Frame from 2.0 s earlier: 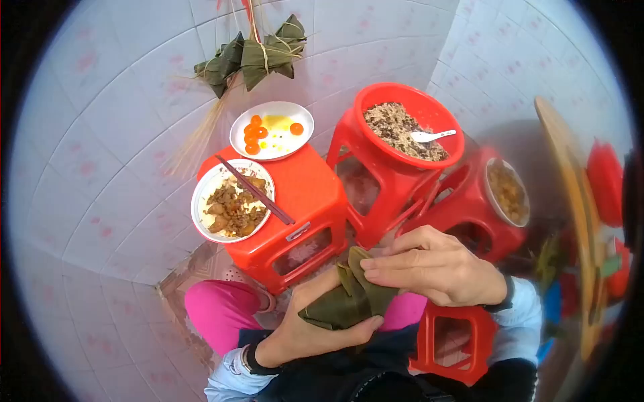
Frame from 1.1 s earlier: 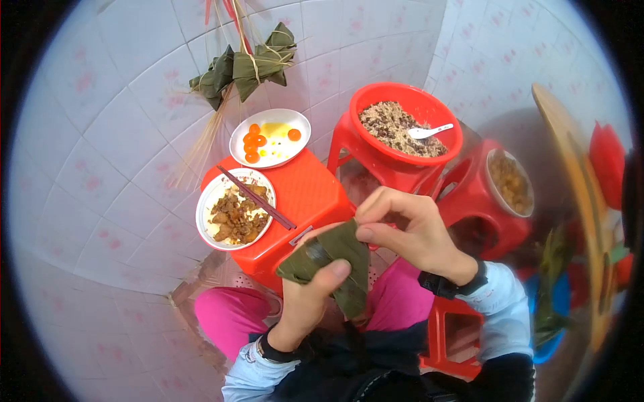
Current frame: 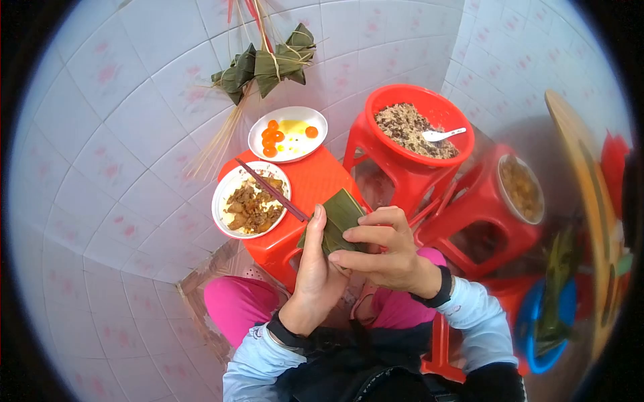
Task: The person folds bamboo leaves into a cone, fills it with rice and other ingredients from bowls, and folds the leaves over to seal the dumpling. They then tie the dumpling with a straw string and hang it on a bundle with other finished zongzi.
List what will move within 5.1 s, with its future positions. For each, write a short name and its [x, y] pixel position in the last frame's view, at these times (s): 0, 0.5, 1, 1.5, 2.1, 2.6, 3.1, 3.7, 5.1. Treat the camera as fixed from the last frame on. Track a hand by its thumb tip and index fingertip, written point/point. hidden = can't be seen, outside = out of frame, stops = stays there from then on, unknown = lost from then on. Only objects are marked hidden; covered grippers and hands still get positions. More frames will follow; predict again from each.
green leaf-wrapped zongzi: [337, 223] [335, 227] [288, 259] [218, 256] [161, 253] [167, 249] [163, 252] [168, 244] [177, 185]
bunch of straw strings: [233, 117] [233, 117] [233, 117] [233, 117] [241, 103] [258, 104] [248, 108] [249, 102] [263, 102]
left hand: [310, 207]/[356, 208] [324, 223]/[355, 216] [248, 260]/[288, 221] [190, 267]/[215, 219] [147, 261]/[159, 232] [152, 254]/[165, 230] [149, 259]/[162, 230] [154, 252]/[166, 221] [178, 187]/[193, 169]
right hand: [354, 260]/[336, 256] [359, 265]/[349, 266] [335, 265]/[336, 237] [305, 144]/[301, 148] [279, 18]/[276, 12] [270, 21]/[280, 19] [268, 15]/[276, 15] [281, 15]/[299, 8] [276, 24]/[285, 29]

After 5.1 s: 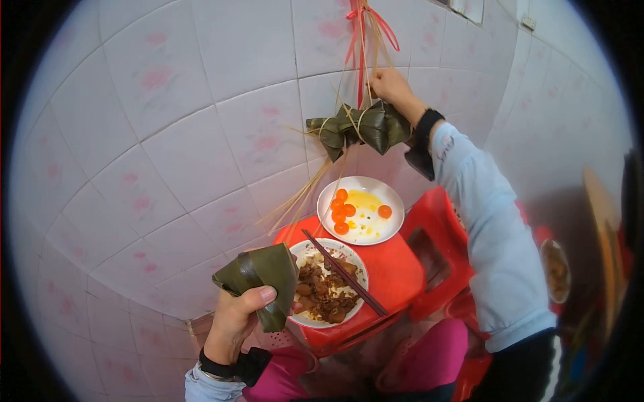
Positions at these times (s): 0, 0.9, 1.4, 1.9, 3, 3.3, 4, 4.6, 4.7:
green leaf-wrapped zongzi: [262, 279] [273, 284] [279, 291] [228, 289] [178, 309] [179, 306] [174, 316] [185, 318] [188, 321]
bunch of straw strings: [330, 163] [353, 157] [456, 164] [396, 161] [382, 164] [382, 160] [386, 159] [393, 164] [417, 147]
left hand: [271, 289]/[279, 256] [280, 295]/[292, 263] [291, 305]/[300, 268] [236, 303]/[238, 257] [183, 317]/[181, 287] [183, 314]/[183, 283] [180, 326]/[179, 292] [192, 330]/[194, 291] [195, 334]/[199, 290]
right hand: [367, 80]/[373, 87] [384, 87]/[388, 83] [414, 76]/[405, 80] [399, 122]/[397, 134] [363, 26]/[371, 26] [368, 20]/[378, 24] [359, 22]/[370, 28] [381, 80]/[380, 89] [391, 82]/[391, 92]

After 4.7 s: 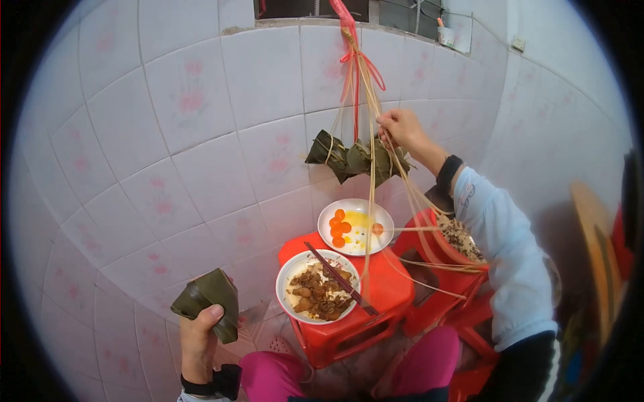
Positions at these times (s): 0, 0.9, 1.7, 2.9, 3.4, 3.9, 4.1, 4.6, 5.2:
green leaf-wrapped zongzi: [209, 299] [155, 241] [429, 162] [327, 133] [334, 138] [282, 140] [283, 139] [287, 146] [298, 140]
bunch of straw strings: [397, 171] [388, 186] stops
single straw string: hidden [402, 189] [424, 142] [346, 156] [337, 160] [326, 129] [304, 111] [297, 132] [316, 134]
left hand: [217, 308]/[220, 278] [159, 252]/[167, 205] [438, 185]/[434, 160] [338, 148]/[328, 118] [357, 154]/[339, 122] [289, 135]/[288, 136] [290, 131]/[287, 134] [301, 140]/[295, 139] [316, 139]/[309, 132]
right hand: [379, 118]/[379, 126] [412, 214]/[400, 209] [528, 196]/[527, 183] [363, 103]/[363, 109] [354, 132]/[357, 130] [370, 121]/[367, 119] [383, 96]/[376, 99] [317, 104]/[306, 103] [346, 127]/[343, 110]

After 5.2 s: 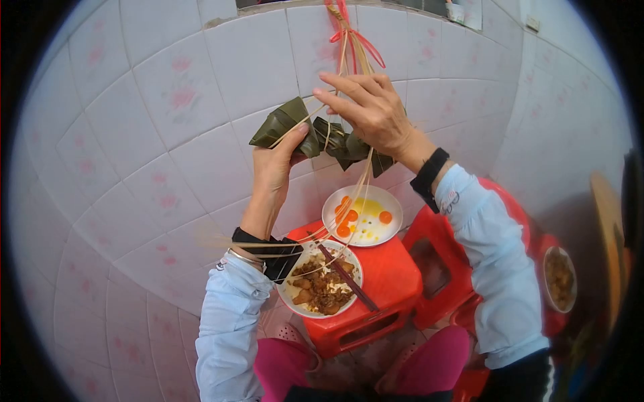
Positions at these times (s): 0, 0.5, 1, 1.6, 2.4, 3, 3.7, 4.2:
green leaf-wrapped zongzi: [285, 128] [321, 142] [354, 145] [349, 157] [347, 165] [347, 164] [378, 147] [376, 145]
single straw string: [302, 121] [349, 163] [372, 162] [373, 167] [362, 169] [379, 157] [403, 160] [400, 152]
left hand: [303, 125]/[298, 118] [346, 157]/[324, 118] [335, 161]/[342, 124] [366, 175]/[349, 134] [354, 124]/[359, 133] [330, 120]/[356, 132] [370, 126]/[386, 145] [358, 120]/[378, 139]
right hand: [334, 110]/[327, 92] [361, 238]/[355, 229] [376, 235]/[366, 229] [372, 257]/[368, 251] [379, 250]/[375, 244] [477, 166]/[455, 167] [446, 172]/[434, 168] [428, 144]/[428, 142]

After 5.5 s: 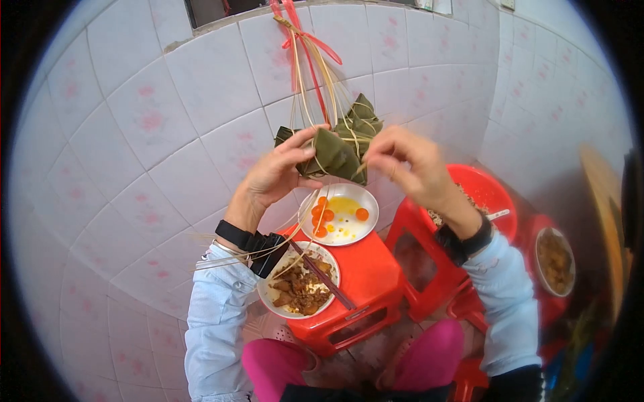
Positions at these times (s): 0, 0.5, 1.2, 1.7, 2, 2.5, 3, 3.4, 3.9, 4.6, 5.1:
green leaf-wrapped zongzi: [330, 156] [299, 169] [304, 168] [288, 171] [287, 169] [267, 166] [285, 166] [305, 163] [301, 153] [311, 152] [304, 167]
single straw string: [354, 153] [318, 167] [325, 168] [312, 176] [312, 174] [284, 178] [300, 154] [326, 158] [322, 152] [332, 153] [326, 166]
tied green zongzi: [358, 140] [358, 140] [358, 140] [358, 140] [377, 127] [357, 143] stops
left hand: [304, 130]/[326, 130] [291, 135]/[309, 147] [300, 144]/[308, 149] [284, 136]/[292, 146] [278, 131]/[288, 142] [269, 130]/[282, 147] [279, 133]/[296, 142] [281, 136]/[309, 141] [281, 132]/[309, 139] [291, 126]/[317, 140] [282, 150]/[304, 153]
right hand: [371, 164]/[371, 159] [342, 246]/[341, 239] [341, 228]/[339, 219] [356, 153]/[356, 115] [400, 119]/[366, 104] [362, 161]/[354, 128] [315, 188]/[304, 169] [336, 150]/[322, 148] [357, 165]/[337, 149] [354, 147]/[351, 143] [346, 188]/[345, 191]

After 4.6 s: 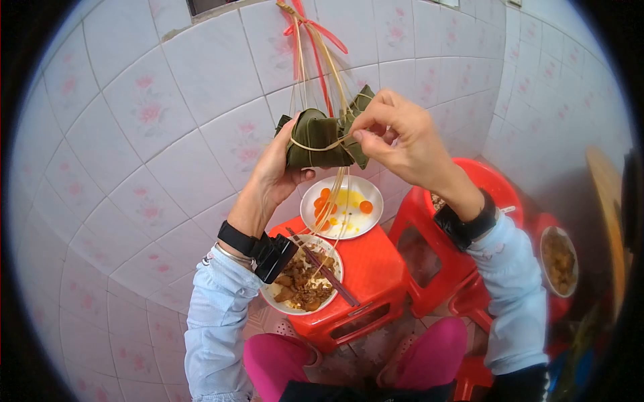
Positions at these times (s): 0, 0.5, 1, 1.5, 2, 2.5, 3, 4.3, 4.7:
green leaf-wrapped zongzi: [316, 142] [308, 157] [312, 144] [296, 160] [298, 162] [299, 164] [302, 164] [299, 159] [272, 153]
single straw string: [338, 143] [331, 157] [337, 150] [316, 163] [318, 161] [321, 160] [319, 145] [277, 131] [258, 113]
left hand: [294, 115]/[321, 129] [285, 140]/[308, 144] [284, 122]/[328, 127] [274, 138]/[308, 138] [279, 138]/[301, 131] [277, 131]/[311, 137] [284, 135]/[303, 134] [304, 134]/[298, 125] [282, 123]/[274, 114]
right hand: [362, 136]/[359, 132] [353, 181]/[351, 184] [380, 144]/[376, 146] [323, 242]/[326, 232] [324, 178]/[332, 176] [324, 169]/[331, 176] [320, 146]/[326, 148] [282, 102]/[283, 94] [246, 87]/[256, 75]

